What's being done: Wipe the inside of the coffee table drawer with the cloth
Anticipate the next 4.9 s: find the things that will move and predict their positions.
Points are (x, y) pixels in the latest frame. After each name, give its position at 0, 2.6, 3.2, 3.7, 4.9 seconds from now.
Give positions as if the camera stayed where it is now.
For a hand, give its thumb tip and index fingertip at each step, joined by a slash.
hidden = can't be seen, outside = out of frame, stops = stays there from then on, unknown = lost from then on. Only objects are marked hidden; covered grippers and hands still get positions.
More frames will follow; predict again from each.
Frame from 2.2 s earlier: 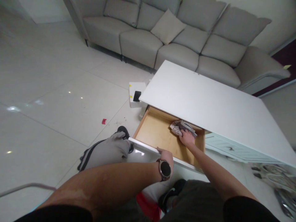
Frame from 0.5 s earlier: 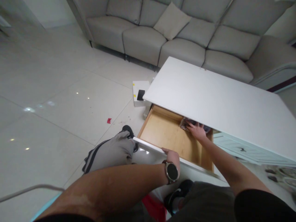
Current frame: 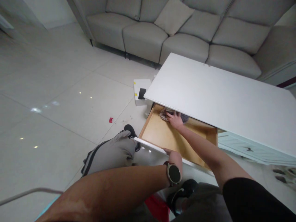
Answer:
patterned brown cloth: (172, 116) (209, 165) (155, 141) hidden (191, 144)
right hand: (170, 119)/(165, 117) (199, 162)/(195, 162) (149, 140)/(149, 140) unknown

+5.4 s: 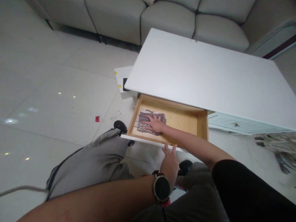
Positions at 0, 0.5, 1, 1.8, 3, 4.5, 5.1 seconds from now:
patterned brown cloth: (151, 123) (157, 124) (187, 130) (151, 113) (140, 108) (179, 139) (200, 137)
right hand: (145, 128)/(142, 123) (151, 131)/(148, 124) (183, 140)/(179, 129) (148, 120)/(144, 111) (135, 106)/(137, 98) (182, 144)/(179, 147) (205, 140)/(194, 141)

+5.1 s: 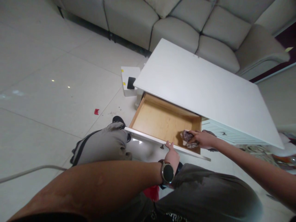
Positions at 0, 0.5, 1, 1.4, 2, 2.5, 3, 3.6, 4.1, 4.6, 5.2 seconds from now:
patterned brown cloth: (193, 139) (173, 124) (151, 112) (166, 116) (182, 125) (178, 135) (149, 124) (148, 119) (152, 111) (174, 120) (182, 131)
right hand: (198, 143)/(188, 143) (175, 135)/(172, 123) (144, 119)/(143, 109) (161, 123)/(159, 113) (178, 129)/(178, 120) (174, 140)/(172, 133) (141, 127)/(140, 120) (147, 124)/(142, 116) (145, 114)/(144, 109) (170, 125)/(168, 117) (177, 135)/(175, 128)

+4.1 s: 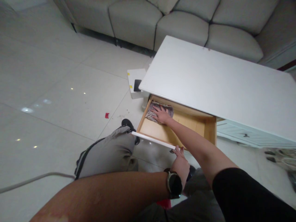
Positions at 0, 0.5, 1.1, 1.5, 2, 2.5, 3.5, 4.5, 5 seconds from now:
patterned brown cloth: (160, 113) (184, 121) (193, 133) (191, 139) (169, 131) (156, 126) (163, 106) (198, 115) (180, 109)
left hand: (185, 164)/(185, 156) (185, 157)/(182, 158) (185, 164)/(185, 158) (187, 163)/(185, 158) (185, 166)/(186, 159) (185, 163)/(187, 157) (186, 164)/(187, 156) (188, 166)/(180, 156) (189, 163)/(184, 156)
right hand: (152, 117)/(150, 110) (179, 127)/(177, 118) (188, 138)/(185, 130) (189, 147)/(183, 139) (166, 139)/(161, 131) (152, 132)/(147, 124) (165, 114)/(157, 109) (197, 118)/(190, 115) (179, 112)/(172, 109)

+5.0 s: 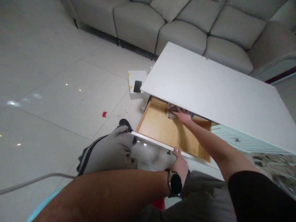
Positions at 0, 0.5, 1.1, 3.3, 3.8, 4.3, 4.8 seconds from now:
patterned brown cloth: (179, 112) (165, 107) (203, 128) (183, 145) (197, 151) (212, 159) (176, 128)
left hand: (186, 164)/(181, 157) (182, 164)/(181, 159) (182, 165)/(181, 157) (183, 186)/(185, 185) (182, 184)/(184, 182) (188, 181)/(187, 180) (189, 176)/(192, 177)
right hand: (178, 115)/(171, 112) (163, 109)/(158, 108) (197, 129)/(195, 125) (179, 143)/(179, 146) unknown

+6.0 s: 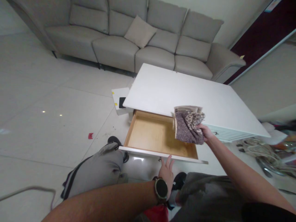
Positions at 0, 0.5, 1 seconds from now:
patterned brown cloth: (189, 125) (180, 105) (180, 105)
right hand: (192, 129)/(185, 124) (191, 100)/(190, 91) (190, 145)/(184, 128)

